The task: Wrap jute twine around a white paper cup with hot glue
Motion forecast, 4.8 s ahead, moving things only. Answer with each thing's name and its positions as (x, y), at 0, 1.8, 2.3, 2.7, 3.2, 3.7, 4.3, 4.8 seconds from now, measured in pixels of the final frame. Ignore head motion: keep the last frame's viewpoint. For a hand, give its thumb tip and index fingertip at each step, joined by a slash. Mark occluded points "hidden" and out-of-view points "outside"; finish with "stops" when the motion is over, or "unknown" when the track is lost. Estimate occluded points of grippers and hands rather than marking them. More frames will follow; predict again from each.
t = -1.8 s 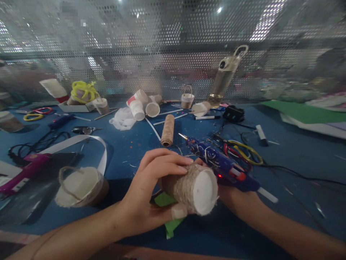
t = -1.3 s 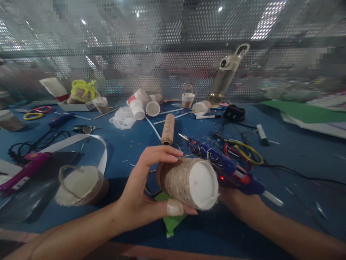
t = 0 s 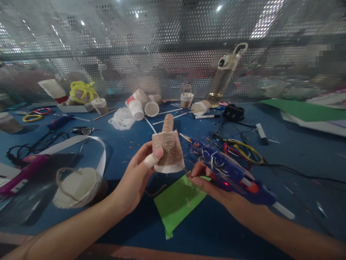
twine-wrapped white paper cup: (168, 152) (160, 150) (160, 149) (157, 149) (158, 150) (158, 150) (162, 152) (171, 158)
blue hot glue gun: (231, 172) hidden (233, 207) (235, 199) (237, 201) (236, 199) (239, 178) (239, 176)
left hand: (160, 148)/(166, 144) (153, 151)/(153, 140) (154, 152)/(153, 139) (147, 146)/(153, 139) (145, 146)/(154, 139) (146, 145)/(154, 138) (152, 145)/(159, 145) (163, 149)/(168, 150)

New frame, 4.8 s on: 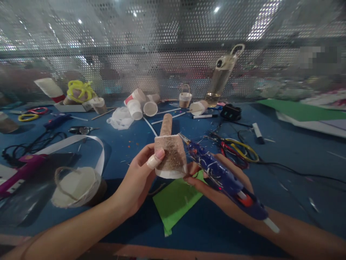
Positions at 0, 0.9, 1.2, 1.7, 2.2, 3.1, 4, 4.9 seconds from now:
twine-wrapped white paper cup: (170, 157) (168, 156) (168, 158) (171, 159) (172, 160) (175, 160) (168, 151) (158, 146)
blue hot glue gun: (236, 173) (235, 169) (232, 167) (224, 156) (219, 153) (218, 156) (226, 164) (233, 191)
left hand: (162, 148)/(167, 149) (165, 150)/(165, 145) (165, 148)/(165, 149) (166, 150)/(167, 151) (167, 152)/(168, 151) (173, 158)/(172, 148) (163, 148)/(168, 141) (149, 148)/(154, 134)

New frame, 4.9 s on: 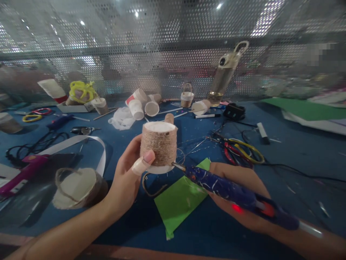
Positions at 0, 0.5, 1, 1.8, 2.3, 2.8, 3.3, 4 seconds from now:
twine-wrapped white paper cup: (159, 147) (158, 146) (160, 146) (160, 147) (170, 154) (174, 153) (171, 154) (175, 158)
blue hot glue gun: (238, 194) (235, 189) (238, 199) (239, 197) (237, 169) (234, 164) (231, 159) (230, 160)
left hand: (150, 149)/(156, 134) (147, 149)/(154, 134) (152, 151)/(156, 135) (145, 146)/(155, 135) (156, 150)/(165, 140) (164, 149)/(173, 144) (162, 151)/(167, 142) (166, 153)/(172, 146)
right hand: (207, 191)/(220, 196) (211, 185)/(225, 194) (207, 191)/(219, 197) (208, 188)/(224, 197) (201, 174)/(211, 169) unknown

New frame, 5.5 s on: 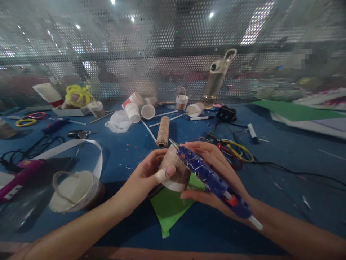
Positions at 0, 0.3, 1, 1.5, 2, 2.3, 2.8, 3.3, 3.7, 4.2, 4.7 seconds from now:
left hand: (176, 165)/(176, 153) (171, 161)/(174, 151) (163, 159)/(160, 146) (163, 159)/(158, 144) (164, 159)/(158, 143) (164, 159)/(158, 143) (164, 160)/(158, 143) (162, 159)/(158, 144) (162, 159)/(156, 143) stops

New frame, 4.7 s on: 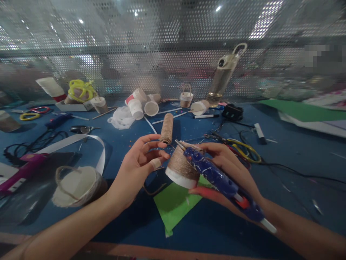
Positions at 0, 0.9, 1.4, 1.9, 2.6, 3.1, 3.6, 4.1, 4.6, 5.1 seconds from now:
twine-wrapped white paper cup: (183, 167) (183, 167) (183, 168) (183, 167) (183, 168) (181, 173) (181, 169) (181, 169) (178, 165) (206, 230)
blue hot glue gun: (220, 181) (220, 181) (221, 181) (221, 181) (220, 182) (217, 184) (223, 184) (223, 186) (242, 172) (215, 162)
left hand: (165, 157)/(161, 138) (165, 157)/(162, 139) (169, 158)/(165, 145) (168, 155)/(165, 151) (165, 152)/(167, 145) (179, 163)/(173, 157) (174, 161)/(180, 155) (180, 165)/(187, 154) (174, 162)/(183, 148) (198, 257)/(219, 187)
right hand: (191, 186)/(205, 175) (190, 185)/(204, 174) (190, 185)/(203, 174) (190, 186)/(204, 175) (191, 186)/(207, 176) (189, 191)/(201, 179) (192, 188)/(201, 174) (191, 191)/(201, 175) (202, 176)/(206, 153) (192, 182)/(189, 151)

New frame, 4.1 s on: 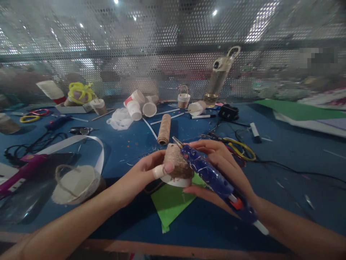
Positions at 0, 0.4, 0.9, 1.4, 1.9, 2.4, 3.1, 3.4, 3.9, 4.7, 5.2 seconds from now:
twine-wrapped white paper cup: (177, 166) (173, 162) (198, 221) (171, 187) (154, 141) (161, 150) (166, 155) (167, 158) (158, 151) stops
blue hot glue gun: (216, 181) (233, 168) (209, 159) (222, 159) (251, 160) (234, 164) (214, 169) (219, 182) (225, 183) (221, 190) (222, 189)
left hand: (175, 162)/(183, 152) (169, 159)/(179, 147) (189, 244)/(211, 181) (155, 188)/(178, 157) (152, 140)/(155, 135) (156, 147)/(161, 139) (163, 153)/(166, 142) (166, 158)/(167, 145) (149, 148)/(156, 136) (157, 153)/(155, 136) (152, 149)/(156, 137)
right hand: (186, 187)/(195, 171) (197, 173)/(200, 150) (187, 178)/(184, 149) (192, 169)/(199, 165) (206, 156)/(217, 157) unknown

